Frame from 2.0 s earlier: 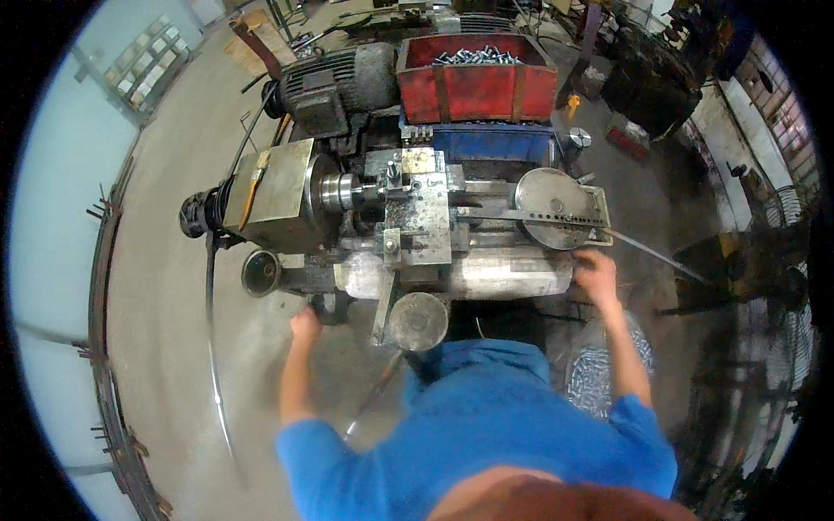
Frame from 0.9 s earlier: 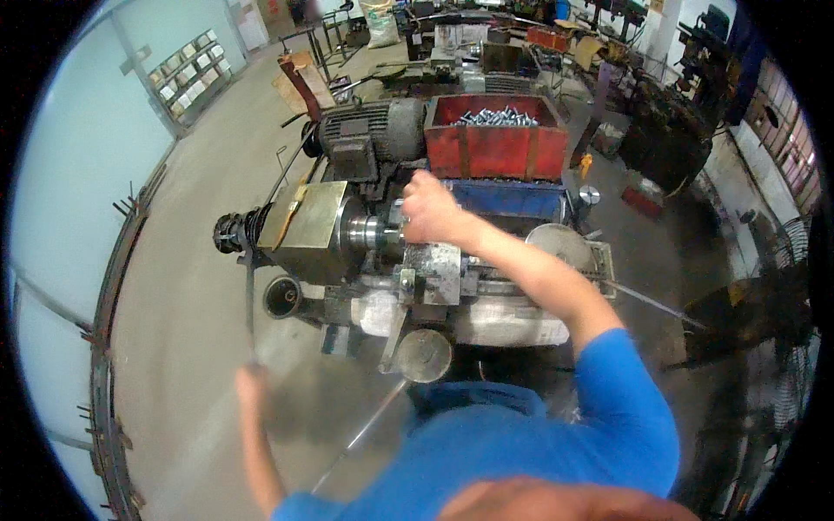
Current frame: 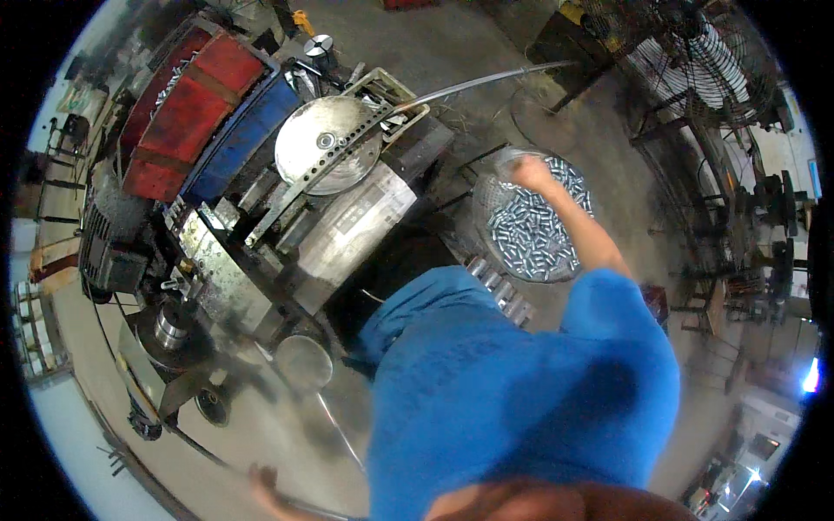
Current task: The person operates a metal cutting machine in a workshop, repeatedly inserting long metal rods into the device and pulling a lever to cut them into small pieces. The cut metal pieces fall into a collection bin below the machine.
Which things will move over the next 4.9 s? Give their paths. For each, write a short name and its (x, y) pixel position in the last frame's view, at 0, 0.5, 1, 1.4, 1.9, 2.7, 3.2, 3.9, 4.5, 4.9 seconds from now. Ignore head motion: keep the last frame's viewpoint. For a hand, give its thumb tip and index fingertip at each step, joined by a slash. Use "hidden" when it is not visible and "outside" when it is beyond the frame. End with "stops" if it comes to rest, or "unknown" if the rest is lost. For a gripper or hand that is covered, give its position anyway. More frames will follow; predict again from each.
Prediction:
long curved clamping lever: (248, 477) (252, 477) (248, 478) (252, 473) (249, 464) (281, 478) (275, 488) (255, 496) stops
long feed lever with large disc: (469, 85) (469, 85) (469, 85) (469, 85) (469, 85) (469, 85) (469, 85) (469, 85) (470, 84) (488, 160)
small metal workpiece: hidden hidden (511, 182) (509, 167) (356, 146) (187, 286) (186, 290) (188, 302) stops
left hand: (253, 466)/(257, 462) (252, 468)/(254, 468) (250, 467)/(253, 469) (257, 469)/(259, 471) (259, 461)/(261, 462) (290, 479)/(289, 483) (286, 494)/(283, 496) (277, 397)/(273, 400) (294, 412)/(280, 408) (357, 422)/(348, 416)
right hand: (514, 178)/(514, 171) (523, 192)/(526, 184) (510, 188)/(511, 186) (506, 170)/(511, 169) (396, 163)/(367, 160) (209, 302)/(198, 296) (206, 309)/(194, 303) (280, 207)/(255, 197) (479, 89)/(476, 78) (503, 173)/(507, 163)

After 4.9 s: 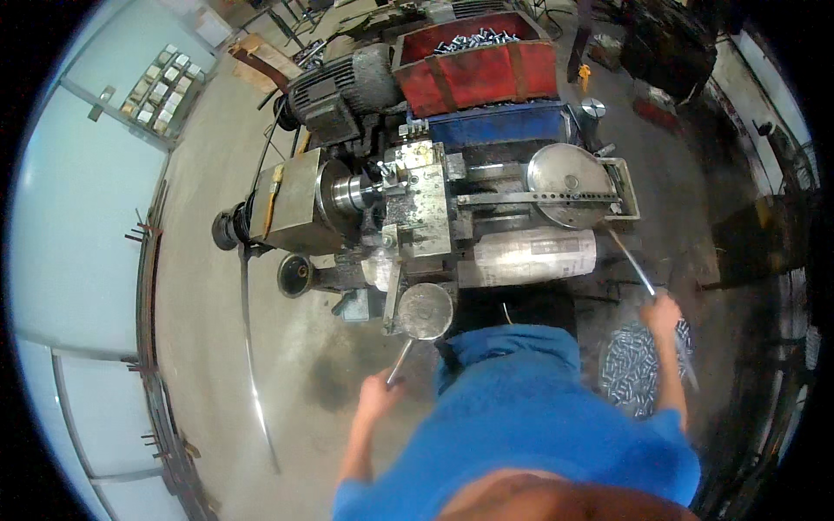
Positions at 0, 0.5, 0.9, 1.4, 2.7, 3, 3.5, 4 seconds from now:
long curved clamping lever: (249, 354) (249, 354) (249, 354) (249, 354) (263, 355) (276, 344) (259, 313) hidden
long feed lever with large disc: (648, 287) (617, 298) (657, 231) (674, 216) stops
left hand: (400, 385)/(397, 376) (393, 381)/(394, 373) (407, 384)/(409, 379) (342, 316)/(332, 312) (274, 357)/(260, 362) (288, 353)/(280, 354) (282, 335)/(280, 334) (318, 292)/(316, 293)
right hand: (650, 304)/(658, 299) (614, 334)/(625, 319) (674, 245)/(682, 223) (611, 281)/(619, 256) (382, 212)/(378, 202) (385, 203)/(386, 192) (486, 142)/(481, 115) (615, 336)/(624, 331)

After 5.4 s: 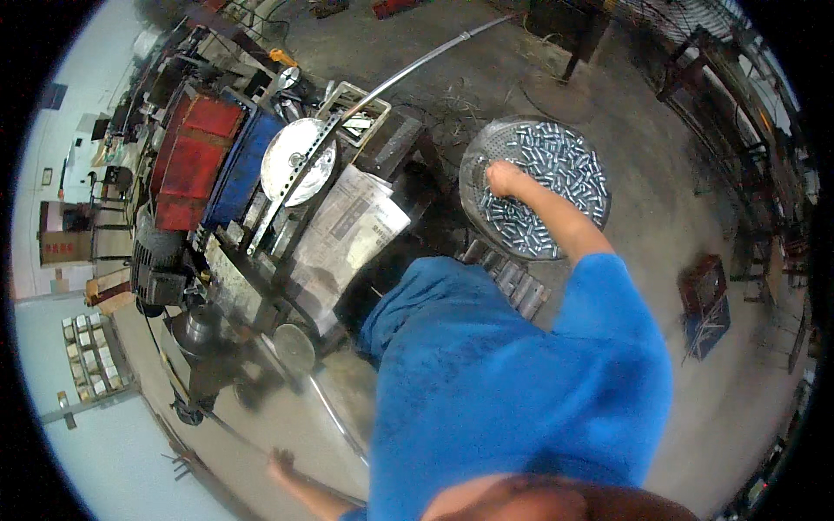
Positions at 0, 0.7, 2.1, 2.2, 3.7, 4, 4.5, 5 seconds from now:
long curved clamping lever: (267, 453) (278, 448) (296, 444) (297, 447) (301, 462) (294, 471) (293, 481) (289, 476)
small metal workpiece: (490, 175) (358, 186) (196, 274) (196, 274) hidden hidden (193, 278) (212, 304)
left hand: (271, 448)/(277, 451) (285, 447)/(289, 450) (317, 449)/(321, 451) (315, 452)/(319, 452) (311, 465)/(311, 465) (306, 477)/(304, 476) (308, 493)/(303, 493) (313, 494)/(312, 495)
right hand: (496, 185)/(497, 181) (389, 181)/(368, 189) (204, 280)/(203, 271) (205, 279)/(204, 271) (203, 301)/(204, 295) (202, 292)/(204, 285) (203, 283)/(202, 273) (303, 149)/(284, 143)

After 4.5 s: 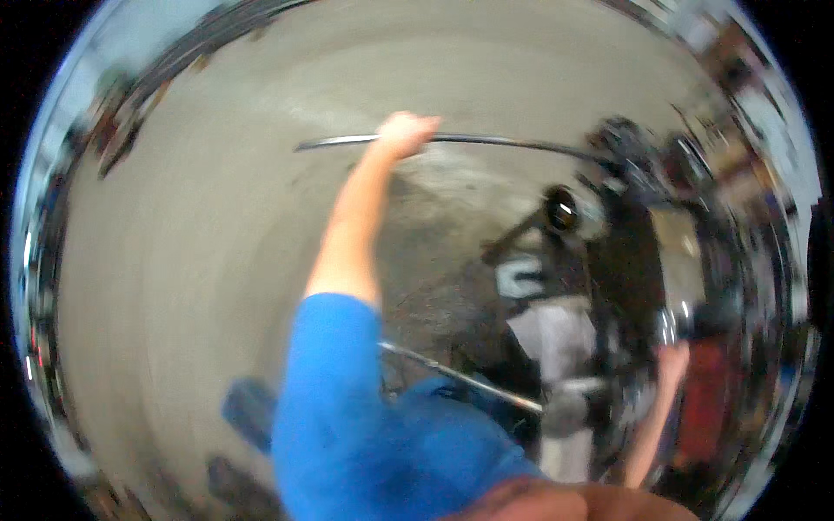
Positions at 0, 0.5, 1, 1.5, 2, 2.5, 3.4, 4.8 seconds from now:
long curved clamping lever: (450, 137) (459, 141) (450, 141) (457, 146) (457, 146) (457, 146) (457, 146) (456, 158)
small metal workpiece: (674, 344) (649, 345) (649, 345) (649, 345) (649, 345) (649, 345) (649, 345) (650, 329)
left hand: (419, 135)/(425, 129) (414, 144)/(413, 138) (410, 150)/(405, 142) (496, 253)/(499, 235) (507, 254)/(515, 251) (457, 250)/(459, 240) (516, 265)/(505, 252) (453, 171)/(429, 172)
right hand: (663, 346)/(666, 349) outside outside outside outside outside outside (633, 352)/(638, 346)

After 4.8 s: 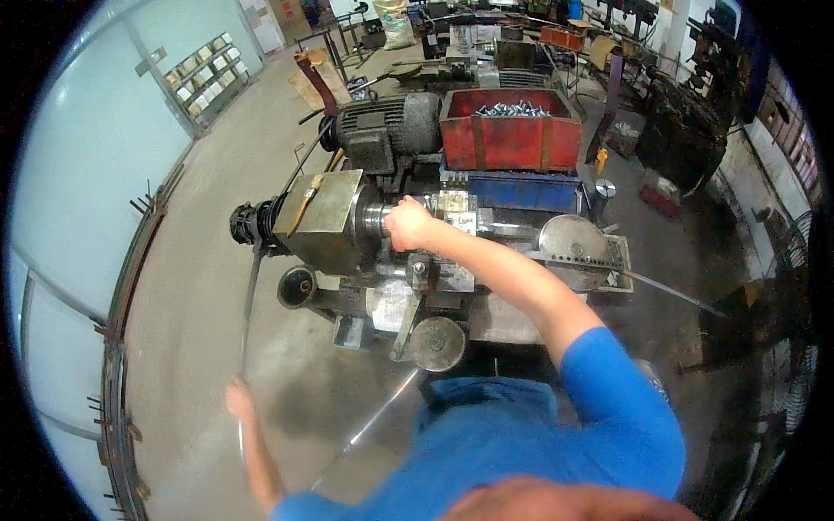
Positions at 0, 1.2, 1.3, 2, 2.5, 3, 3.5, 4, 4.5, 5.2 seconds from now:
long curved clamping lever: (242, 365) (258, 338) (245, 344) (251, 340) (258, 336) (264, 344) (266, 362) (265, 365) (224, 349) (239, 360)
small metal workpiece: hidden hidden hidden (624, 400) (626, 397) (625, 332) (414, 218) (406, 216) stops
left hand: (244, 374)/(248, 386) (264, 344)/(262, 345) (259, 345)/(259, 346) (264, 340)/(258, 343) (265, 342)/(262, 346) (274, 346)/(274, 349) (278, 380)/(270, 381) (276, 379)/(268, 379) (218, 366)/(215, 364) (336, 334)/(336, 329)
right hand: (406, 241)/(404, 234) (643, 275)/(642, 257) (652, 325)/(655, 313) (623, 416)/(622, 406) (616, 410)/(623, 403) (624, 348)/(620, 340) (426, 235)/(424, 224) (414, 234)/(409, 225) (418, 232)/(412, 222) (627, 283)/(622, 264)

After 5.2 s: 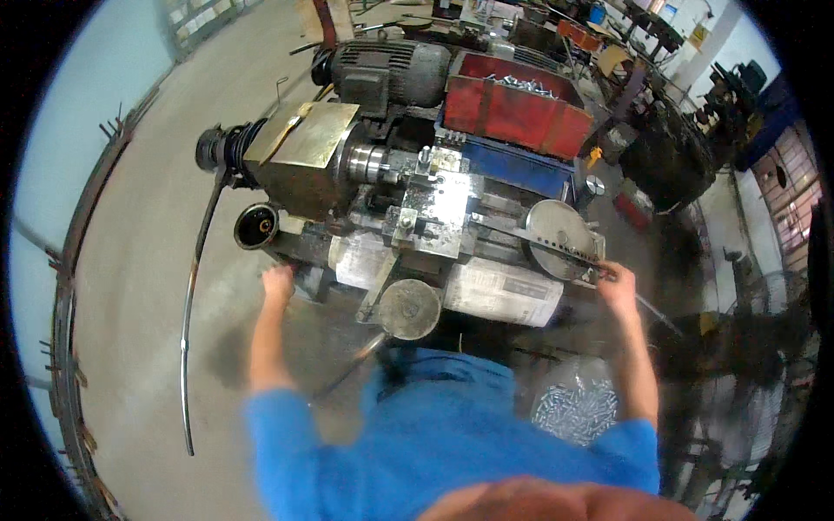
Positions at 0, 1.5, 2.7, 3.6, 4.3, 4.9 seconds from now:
long curved clamping lever: (186, 313) (186, 313) (186, 313) (211, 291) (212, 279) (200, 266)
long feed lever with large disc: (639, 297) (613, 314) (644, 302) stops
steel cross-slide lever with small disc: (349, 366) (337, 369) (335, 379) stops
left hand: (288, 283)/(288, 277) (337, 384)/(338, 376) (300, 296)/(289, 288) (221, 304)/(217, 309) (217, 296)/(215, 299) (215, 262)/(216, 262)
right hand: (602, 280)/(601, 261) (626, 337)/(636, 323) (599, 276)/(611, 254) (387, 194)/(389, 185) (531, 126)/(528, 90) (573, 399)/(575, 395)

